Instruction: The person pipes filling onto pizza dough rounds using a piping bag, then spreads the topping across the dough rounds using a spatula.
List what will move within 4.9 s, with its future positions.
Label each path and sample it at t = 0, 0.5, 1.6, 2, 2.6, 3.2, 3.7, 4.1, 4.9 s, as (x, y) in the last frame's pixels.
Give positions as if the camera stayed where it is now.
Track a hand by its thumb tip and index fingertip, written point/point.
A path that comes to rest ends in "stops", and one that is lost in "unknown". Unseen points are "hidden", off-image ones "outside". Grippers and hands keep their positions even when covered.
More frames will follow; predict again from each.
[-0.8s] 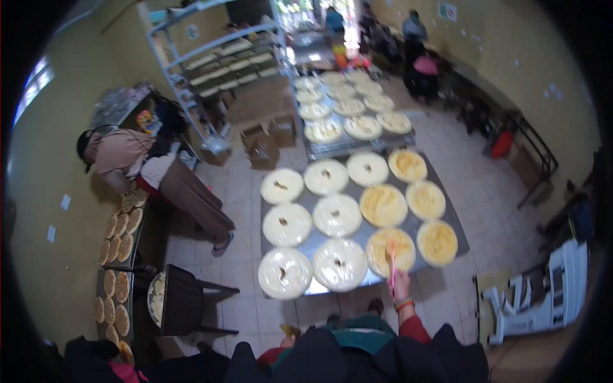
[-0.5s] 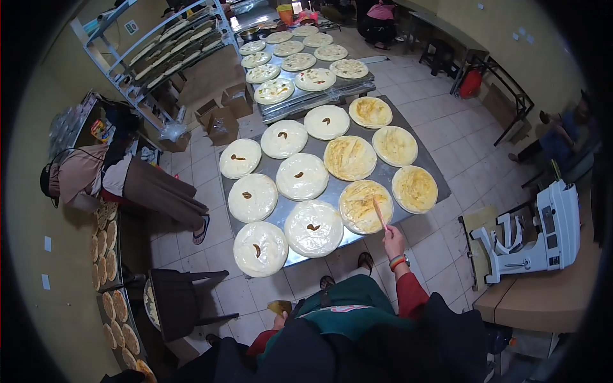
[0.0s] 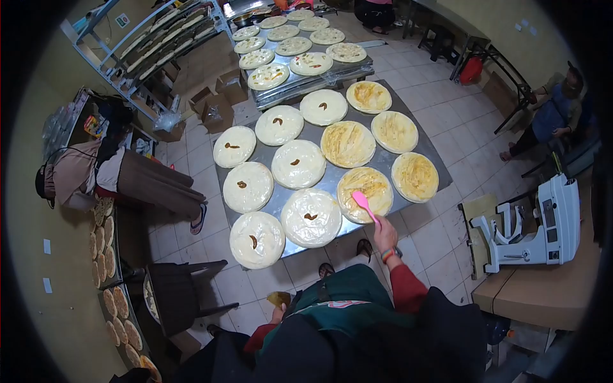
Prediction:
pink spatula: (367, 208) (365, 219) (359, 206) (370, 190) (380, 228) (303, 227) (311, 204) (320, 208) (304, 215)
piping bag with brown filling: (279, 300) (278, 303) (275, 299) (281, 311) (307, 330) (256, 338) (234, 320) (230, 300) (205, 282)
left hand: (285, 302)/(284, 305) (284, 304)/(284, 307) (280, 302)/(283, 306) (286, 313)/(289, 316) (311, 330)/(314, 332) (258, 339)/(263, 343) (237, 322)/(242, 327) (233, 302)/(237, 306) (206, 285)/(208, 293)
right hand: (378, 223)/(375, 217) (380, 235)/(377, 227) (370, 223)/(369, 217) (378, 203)/(378, 198) (394, 241)/(393, 236) (316, 240)/(316, 236) (318, 217)/(321, 214) (322, 225)/(324, 221) (310, 230)/(313, 228)

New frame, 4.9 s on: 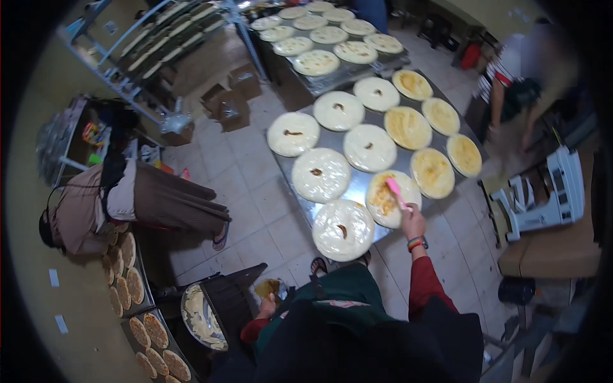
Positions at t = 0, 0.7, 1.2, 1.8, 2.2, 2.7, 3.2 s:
pink spatula: (397, 194) (395, 224) (400, 204) (399, 191) (425, 223) (413, 206) (406, 234)
piping bag with brown filling: (268, 289) (276, 282) (273, 283) (272, 278) (271, 275) (268, 268) (272, 273)
right hand: (406, 208)/(407, 206) (404, 243)/(402, 236) (404, 226)/(403, 218) (406, 207)/(406, 202) (425, 236)/(427, 232) (417, 224)/(417, 218) (409, 252)/(410, 249)

